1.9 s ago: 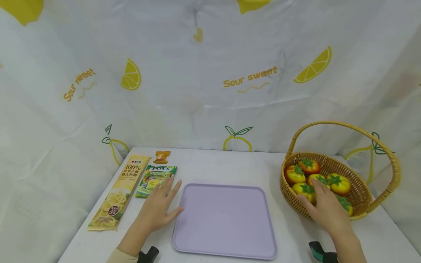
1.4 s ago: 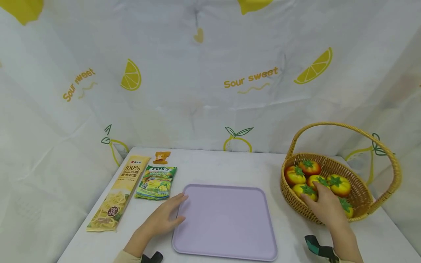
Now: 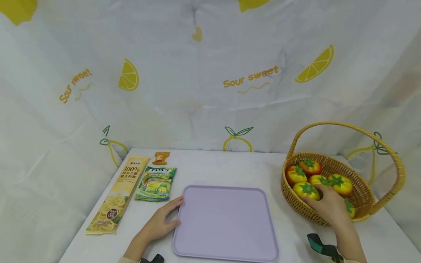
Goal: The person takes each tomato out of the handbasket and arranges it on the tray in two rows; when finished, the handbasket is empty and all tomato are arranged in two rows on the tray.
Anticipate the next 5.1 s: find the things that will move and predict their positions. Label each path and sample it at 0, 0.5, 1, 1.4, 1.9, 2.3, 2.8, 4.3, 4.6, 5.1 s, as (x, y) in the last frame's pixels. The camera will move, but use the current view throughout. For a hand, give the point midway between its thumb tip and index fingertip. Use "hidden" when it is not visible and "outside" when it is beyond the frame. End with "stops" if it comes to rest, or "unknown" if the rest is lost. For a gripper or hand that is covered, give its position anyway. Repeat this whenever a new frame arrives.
yellow-red tomato: (306, 192) (304, 185) (276, 187) (242, 191) (210, 190) (204, 190) stops
yellow-red tomato: (349, 209) (349, 209) (349, 209) (349, 209) (349, 209) (349, 209) (349, 209) (349, 209) (349, 209) (338, 206)
right hand: (314, 191) (313, 184) (283, 186) (247, 189) (217, 189) (210, 189) (210, 189) (317, 185) (340, 190) (340, 197)

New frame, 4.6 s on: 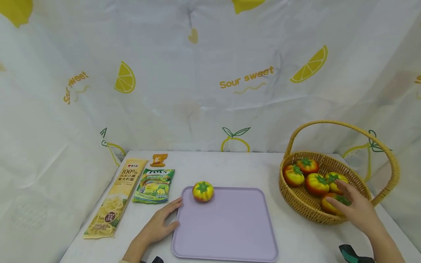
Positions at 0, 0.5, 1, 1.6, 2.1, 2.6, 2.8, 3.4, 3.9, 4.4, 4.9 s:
yellow-red tomato: (334, 205) (335, 203) (333, 203) (331, 193) (305, 191) (269, 192) (250, 191) (229, 193) stops
right hand: (337, 188) (337, 195) (337, 201) (335, 190) (309, 187) (270, 190) (251, 189) (230, 190) (229, 189) unknown

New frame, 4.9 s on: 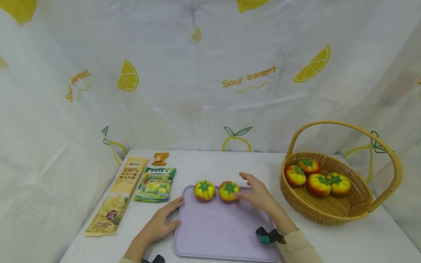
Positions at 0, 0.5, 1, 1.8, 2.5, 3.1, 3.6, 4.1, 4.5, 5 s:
yellow-red tomato: (318, 185) (318, 185) (318, 185) (318, 184) (318, 185) (316, 186) (317, 184) (312, 179) (296, 180) (275, 185)
right hand: (242, 184) (276, 177) (322, 171) (327, 177) (323, 181) (320, 183) (321, 182) (316, 177) (300, 178) (278, 184)

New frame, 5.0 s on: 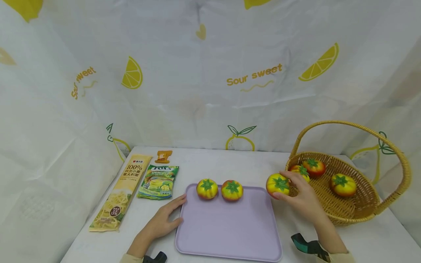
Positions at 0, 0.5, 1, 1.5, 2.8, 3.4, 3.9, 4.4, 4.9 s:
yellow-red tomato: (278, 186) (258, 192) (255, 192) stops
right hand: (282, 184) (261, 190) (257, 190) (259, 189) (299, 170) (305, 167) (305, 170) stops

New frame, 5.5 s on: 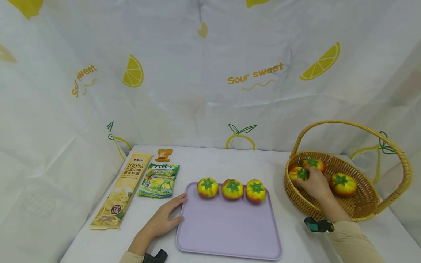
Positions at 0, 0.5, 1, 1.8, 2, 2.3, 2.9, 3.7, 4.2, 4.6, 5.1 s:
yellow-red tomato: (299, 175) (300, 174) (302, 172) (269, 190) (259, 196) (241, 202) (215, 209) (204, 212) stops
right hand: (305, 175) (306, 171) (307, 168) (272, 189) (260, 194) (243, 200) (216, 208) (205, 210) stops

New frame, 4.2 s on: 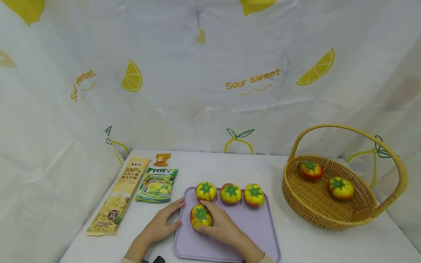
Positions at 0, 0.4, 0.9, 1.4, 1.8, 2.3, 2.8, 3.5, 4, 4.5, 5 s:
right hand: (203, 215) (204, 214) (206, 214) (209, 212) (211, 212) (229, 205) (278, 181) (319, 156) (318, 164) (317, 169) (319, 160)

